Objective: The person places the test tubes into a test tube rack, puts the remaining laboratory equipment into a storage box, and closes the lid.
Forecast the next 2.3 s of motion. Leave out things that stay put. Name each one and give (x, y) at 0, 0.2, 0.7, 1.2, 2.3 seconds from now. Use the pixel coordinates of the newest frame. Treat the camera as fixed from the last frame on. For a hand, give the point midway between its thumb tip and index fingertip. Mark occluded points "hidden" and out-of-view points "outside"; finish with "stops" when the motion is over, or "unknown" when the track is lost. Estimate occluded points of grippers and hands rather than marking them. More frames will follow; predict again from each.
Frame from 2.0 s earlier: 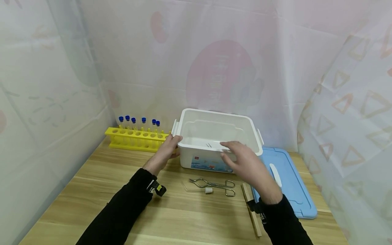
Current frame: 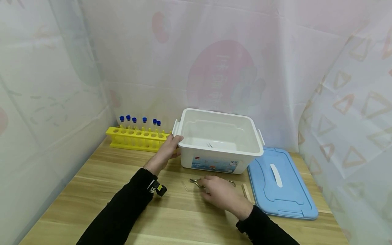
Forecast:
bent glass tube with white stopper: (197, 191) (197, 191) (196, 195) (197, 199) hidden
right hand: (194, 188) (194, 190) (195, 195) (196, 197) (200, 176)

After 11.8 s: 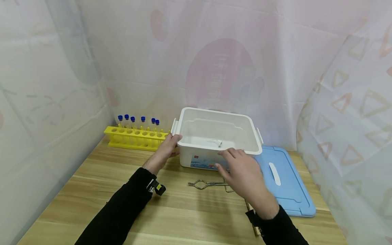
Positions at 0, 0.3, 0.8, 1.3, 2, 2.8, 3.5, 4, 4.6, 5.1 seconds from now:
metal crucible tongs: (212, 184) (212, 184) (212, 184) (212, 184) (210, 188) (208, 184) (209, 183) (208, 179) (212, 164) (214, 149)
right hand: (213, 160) (208, 169) (205, 179) (207, 183) (209, 185) (207, 185) (205, 185) (205, 180) (211, 165) (216, 152)

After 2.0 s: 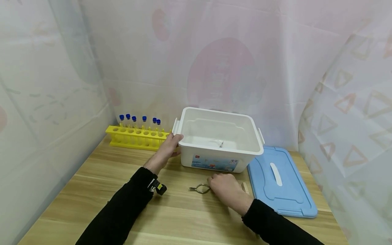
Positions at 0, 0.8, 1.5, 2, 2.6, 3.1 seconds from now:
metal crucible tongs: (211, 188) (209, 184) (210, 184) (210, 179) (213, 164) (216, 149)
right hand: (210, 185) (208, 185) (206, 185) (206, 180) (212, 165) (217, 152)

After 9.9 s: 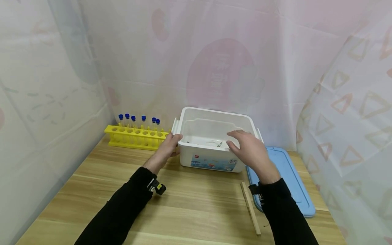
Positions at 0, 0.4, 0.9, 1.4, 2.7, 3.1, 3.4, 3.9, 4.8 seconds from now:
wooden test tube clamp: (251, 208) (251, 208) (251, 208) (251, 208) (251, 209) (254, 211) (252, 210) (240, 201) (229, 201)
right hand: (222, 139) (226, 145) (228, 156) (227, 167) (238, 193) (237, 194) (234, 193) (224, 192) (215, 197)

